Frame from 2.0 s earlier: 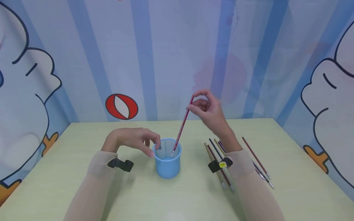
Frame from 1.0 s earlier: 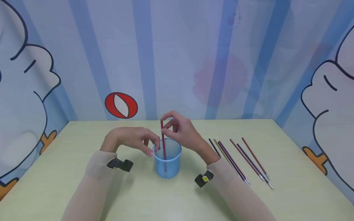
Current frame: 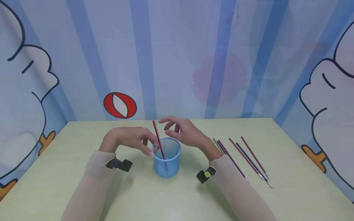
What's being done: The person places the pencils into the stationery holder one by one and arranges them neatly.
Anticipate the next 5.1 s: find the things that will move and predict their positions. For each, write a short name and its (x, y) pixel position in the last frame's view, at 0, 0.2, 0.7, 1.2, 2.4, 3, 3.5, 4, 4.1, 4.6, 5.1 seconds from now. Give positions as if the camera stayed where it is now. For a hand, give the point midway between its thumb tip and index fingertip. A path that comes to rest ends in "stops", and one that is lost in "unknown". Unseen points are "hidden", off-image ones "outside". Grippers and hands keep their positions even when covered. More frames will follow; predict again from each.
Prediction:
yellow striped pencil: (214, 165) (214, 165) (214, 165) (214, 165) (211, 163) (206, 155) (199, 138) (189, 122) (188, 121) (179, 132) (173, 143)
right hand: (163, 126) (168, 122) (189, 117) (196, 130) (195, 143) (192, 128) (198, 111) (204, 97) (202, 97) (186, 106) (174, 118)

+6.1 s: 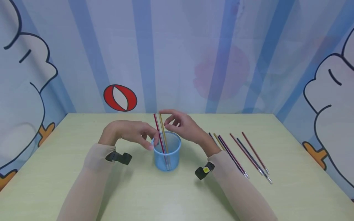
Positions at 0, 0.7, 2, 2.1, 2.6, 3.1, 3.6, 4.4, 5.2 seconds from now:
red striped pencil: (220, 164) (220, 164) (220, 164) (220, 164) (217, 164) (213, 161) (204, 144) (191, 124) (175, 138)
right hand: (163, 118) (179, 113) (203, 140) (202, 141) (200, 143) (196, 137) (199, 117) (201, 103) (176, 115)

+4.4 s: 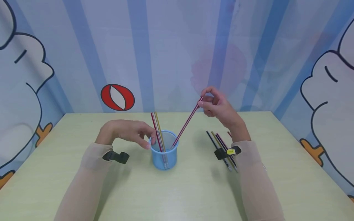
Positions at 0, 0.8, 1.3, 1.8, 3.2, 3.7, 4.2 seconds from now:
red striped pencil: (187, 122) (172, 137) (164, 138) stops
right hand: (198, 102) (173, 114) (164, 116) (164, 117) (198, 121) (202, 130) (200, 136)

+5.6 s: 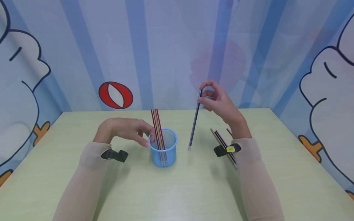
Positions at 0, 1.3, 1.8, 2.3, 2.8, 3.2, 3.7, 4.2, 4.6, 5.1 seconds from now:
dark blue striped pencil: (195, 120) (167, 135) (164, 136) stops
yellow striped pencil: (223, 147) (223, 147) (223, 147) (223, 147) (223, 147) (223, 147) (223, 147) (221, 147) (214, 146) (207, 145)
right hand: (197, 96) (165, 113) (162, 114) (170, 113) (189, 112) (198, 117) (204, 125) (203, 129) (197, 130) (190, 123)

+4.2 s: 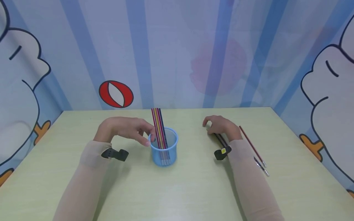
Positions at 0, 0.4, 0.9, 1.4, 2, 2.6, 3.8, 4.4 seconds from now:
yellow striped pencil: (222, 146) (214, 145) (207, 144) (196, 135) (186, 117) (177, 123) (167, 136) (167, 136)
right hand: (203, 128) (198, 129) (190, 122) (191, 109) (199, 92) (179, 99) (186, 109) (204, 122)

